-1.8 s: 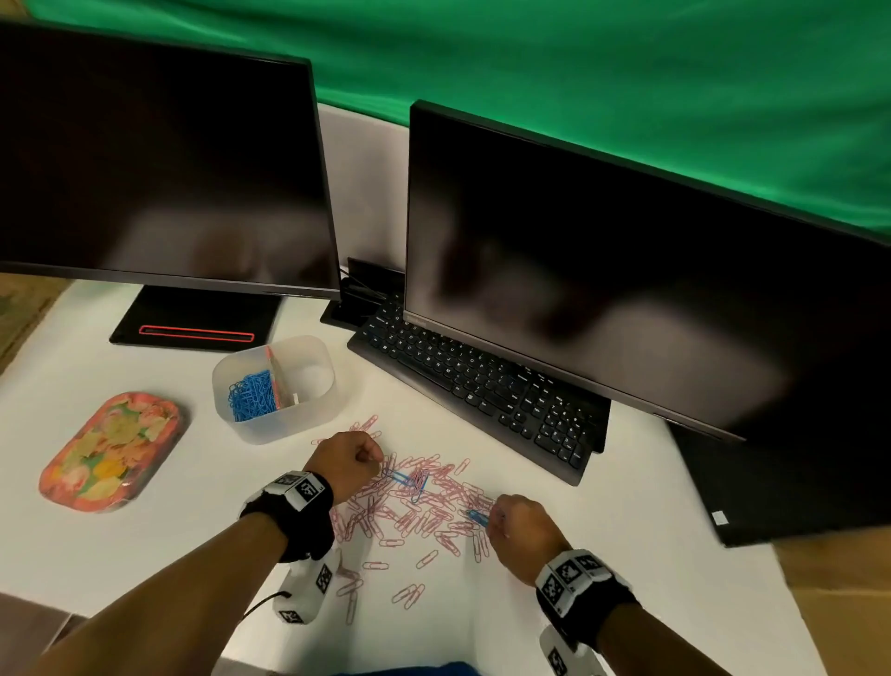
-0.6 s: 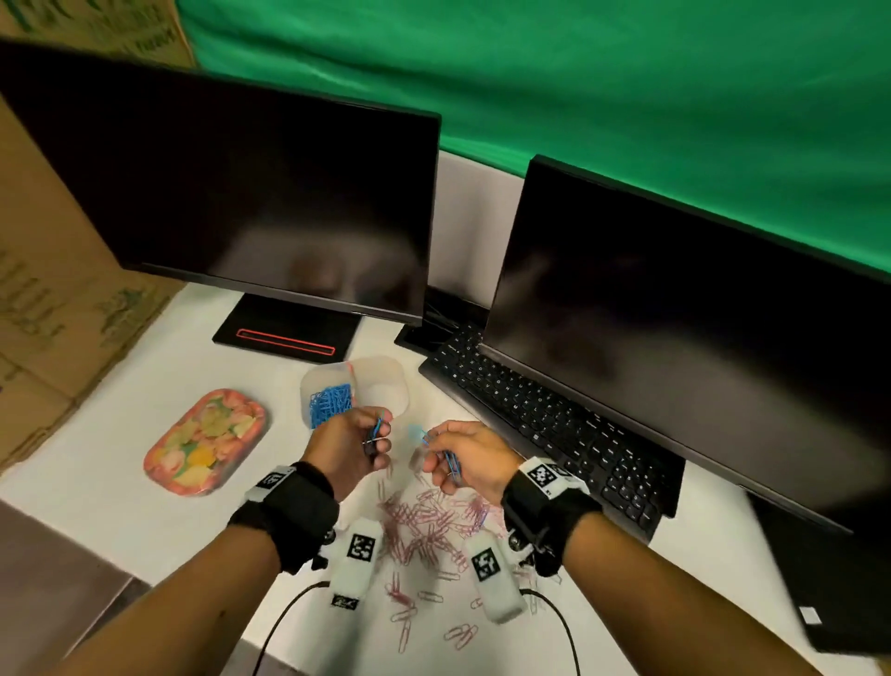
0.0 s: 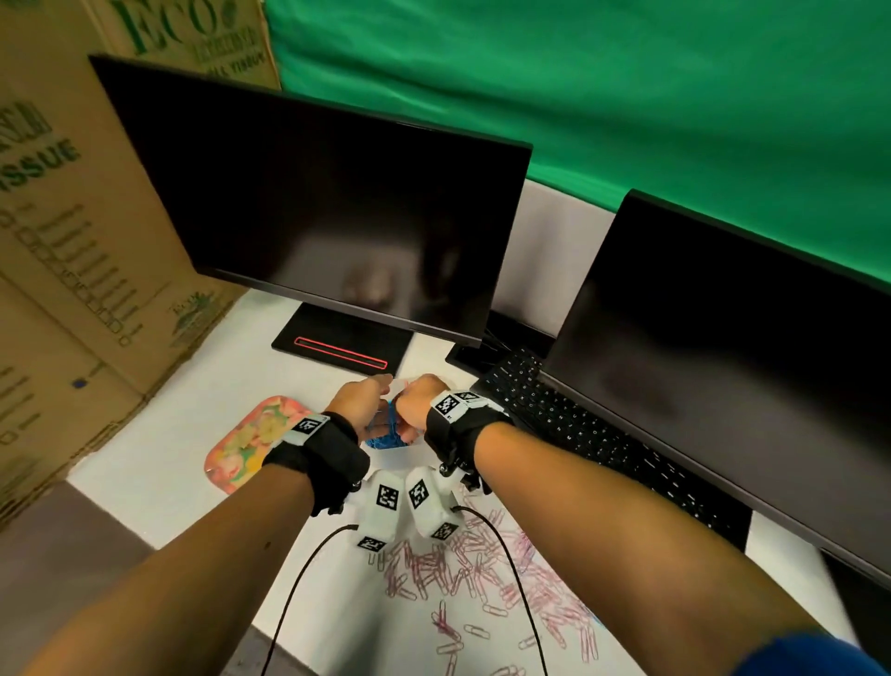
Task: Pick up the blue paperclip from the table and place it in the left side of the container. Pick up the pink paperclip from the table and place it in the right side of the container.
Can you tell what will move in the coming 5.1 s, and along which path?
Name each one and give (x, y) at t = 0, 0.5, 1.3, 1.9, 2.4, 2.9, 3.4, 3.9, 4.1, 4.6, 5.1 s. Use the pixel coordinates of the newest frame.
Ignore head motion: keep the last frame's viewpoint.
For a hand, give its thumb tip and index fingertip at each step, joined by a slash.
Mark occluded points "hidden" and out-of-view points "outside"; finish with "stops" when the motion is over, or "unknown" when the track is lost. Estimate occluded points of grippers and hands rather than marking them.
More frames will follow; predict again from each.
blue paperclip: (598, 616) (598, 616) hidden hidden hidden (580, 595) (544, 537) (452, 434) hidden hidden hidden
blue paperclip: hidden hidden hidden hidden (533, 523) (534, 527) (537, 531) (452, 430) hidden hidden hidden
left hand: (389, 377)/(393, 390) (424, 407)/(430, 408) (508, 532)/(509, 535) (516, 530)/(509, 513) (518, 526)/(527, 513) (519, 527)/(523, 524) (528, 525)/(534, 526) (483, 535)/(479, 531) (427, 520)/(429, 512) (386, 591)/(385, 555) (427, 557)/(432, 486)
right hand: (399, 403)/(395, 409) (486, 428)/(467, 424) (613, 618)/(597, 608) (600, 623)/(592, 600) (595, 623)/(585, 603) (587, 577)/(585, 575) (553, 537)/(545, 532) (470, 428)/(462, 433) (406, 401)/(404, 404) (521, 486)/(502, 472) (465, 557)/(442, 505)

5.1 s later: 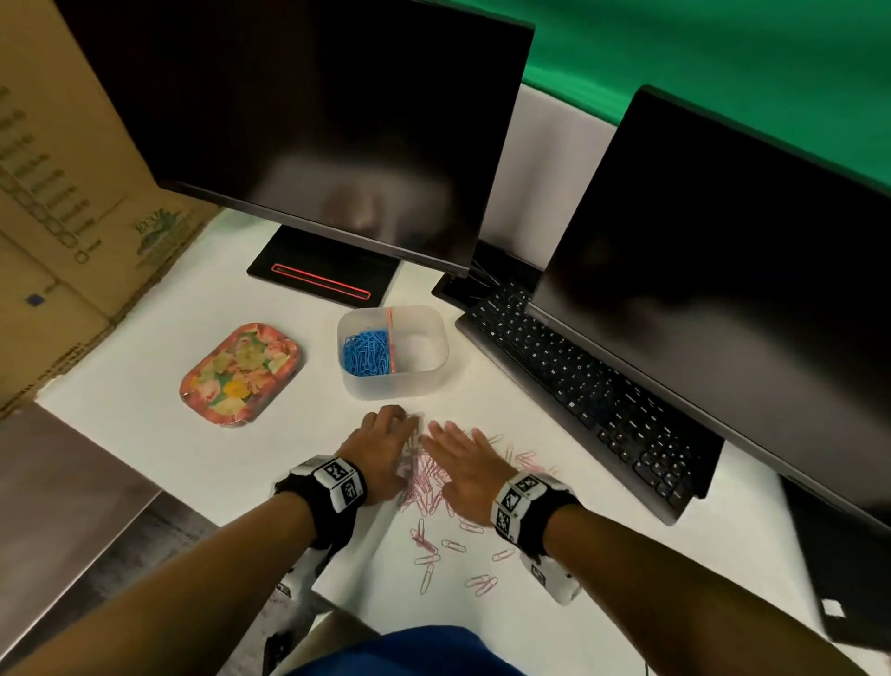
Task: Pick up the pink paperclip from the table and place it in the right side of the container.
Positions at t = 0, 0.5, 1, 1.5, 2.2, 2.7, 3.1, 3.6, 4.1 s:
bunch of pink paperclips: (422, 477) (441, 493) (441, 493) (455, 503) (471, 480) (448, 362) (431, 349) (410, 353) hidden
bunch of pink paperclips: (483, 482) (483, 482) (483, 482) (501, 517) (493, 490) (508, 484) (488, 399) (421, 314) (417, 350)
left hand: (409, 480)/(416, 415) (404, 510)/(401, 418) (385, 506)/(392, 416) (441, 535)/(453, 446) (465, 482)/(475, 484) (454, 369)/(453, 366) (433, 344)/(422, 328) (359, 382)/(371, 392) (390, 426)/(397, 422)
right hand: (446, 481)/(425, 432) (512, 494)/(514, 439) (573, 551)/(589, 488) (533, 553)/(555, 471) (491, 491)/(487, 491) (500, 501)/(497, 505) (476, 415)/(476, 412) (416, 330)/(427, 323) (437, 322)/(428, 314)

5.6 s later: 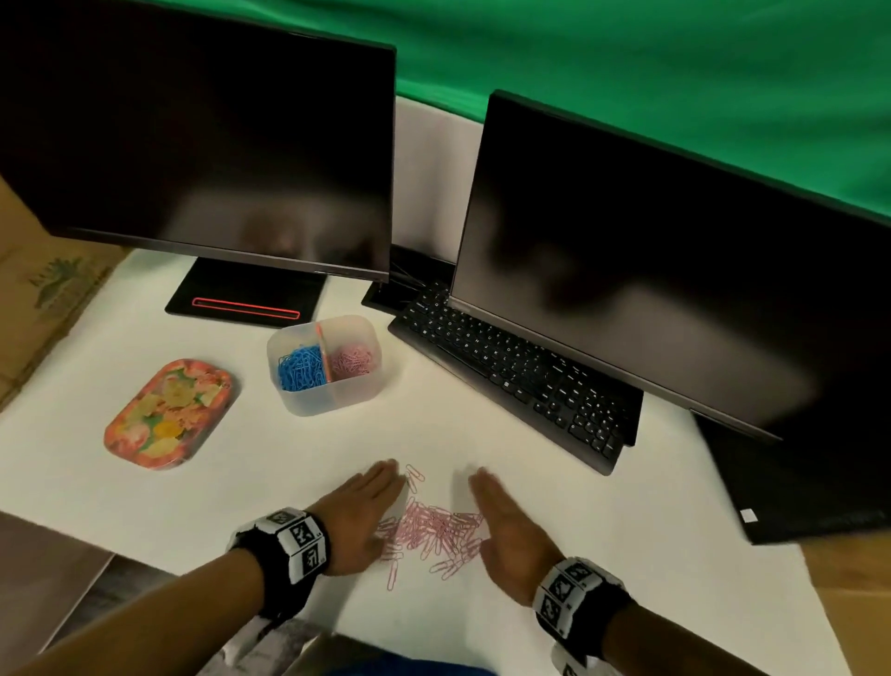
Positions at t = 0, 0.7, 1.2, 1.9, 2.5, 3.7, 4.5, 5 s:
bunch of pink paperclips: (434, 530) (431, 528) (433, 516) (422, 440) (351, 332) (352, 361) hidden hidden
small bunch of pink paperclips: hidden hidden hidden (427, 509) (427, 509) (434, 525) (426, 504) (415, 454)
left hand: (386, 537)/(402, 466) (408, 563)/(404, 478) (422, 520)/(425, 505) (407, 447)/(411, 450) (347, 361)/(350, 353) (400, 554)/(407, 509) (426, 505)/(421, 500) (409, 455)/(408, 455)
right hand: (490, 534)/(478, 469) (461, 563)/(473, 481) (431, 529)/(433, 498) (427, 447)/(422, 448) (362, 343)/(365, 332) (468, 525)/(450, 472) (434, 504)/(431, 497) (424, 451)/(421, 450)

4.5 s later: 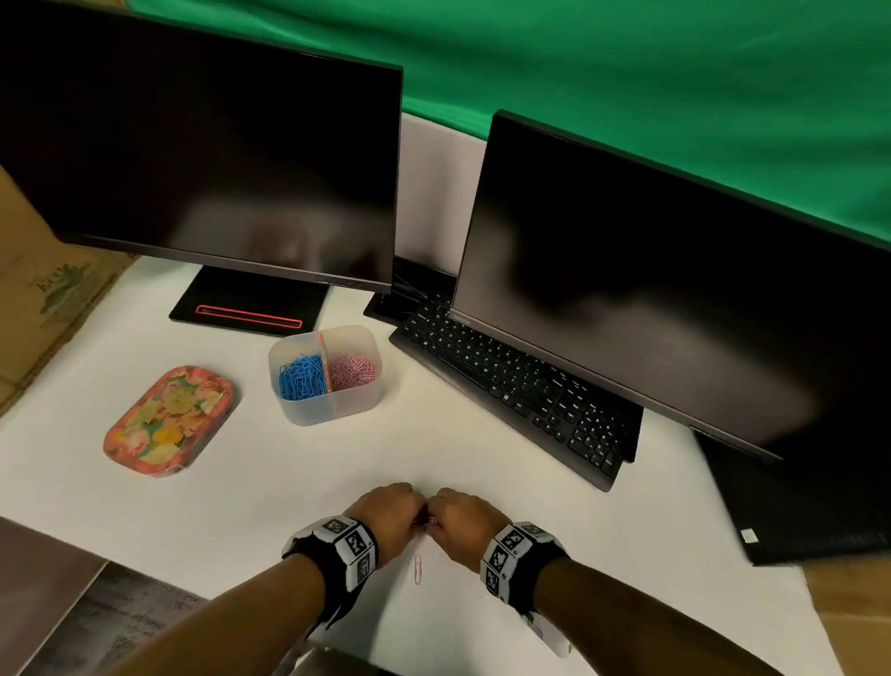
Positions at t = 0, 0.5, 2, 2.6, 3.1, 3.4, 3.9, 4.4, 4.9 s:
small bunch of pink paperclips: (423, 517) (413, 465) (353, 370) hidden hidden hidden hidden hidden hidden
few pink paperclips: hidden (433, 516) (433, 516) (432, 527) (431, 532) (430, 496) hidden hidden hidden
left hand: (423, 517)/(419, 513) (407, 467)/(406, 466) (395, 542)/(399, 511) (411, 521)/(412, 514) (389, 512)/(397, 493) (359, 377)/(353, 375) (356, 392)/(352, 396) (409, 545)/(433, 538) (400, 498)/(402, 494)
right hand: (432, 517)/(428, 509) (422, 463)/(419, 462) (449, 524)/(437, 473) (446, 528)/(439, 518) (446, 528)/(441, 518) (440, 496)/(441, 501) (384, 363)/(384, 369) (392, 374)/(392, 374) (415, 399)/(419, 401)

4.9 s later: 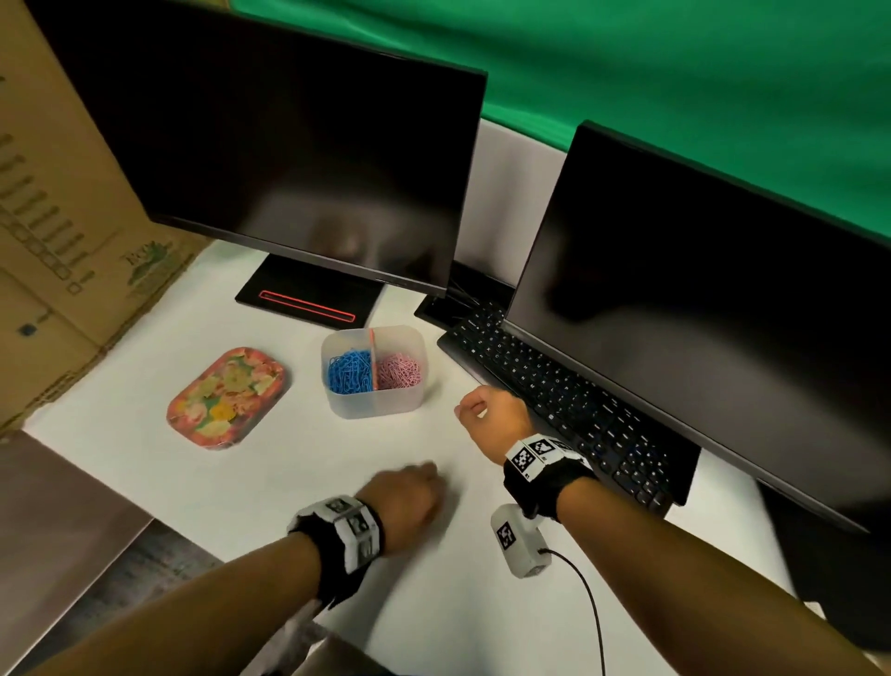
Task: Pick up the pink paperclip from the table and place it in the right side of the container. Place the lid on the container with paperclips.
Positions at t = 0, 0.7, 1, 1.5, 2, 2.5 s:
floral orange lid: (227, 397) (227, 397) (237, 383) (288, 327) (387, 352) (388, 351)
left hand: (433, 506)/(435, 502) (306, 353)/(294, 329) (279, 428)/(238, 369) (304, 371)/(276, 302) (379, 403)/(392, 326) (372, 405)/(394, 320)
right hand: (459, 407)/(461, 410) (440, 403)/(443, 397) (433, 397)/(439, 384) (429, 356)/(434, 340) (425, 351)/(426, 332) (418, 360)/(421, 334)

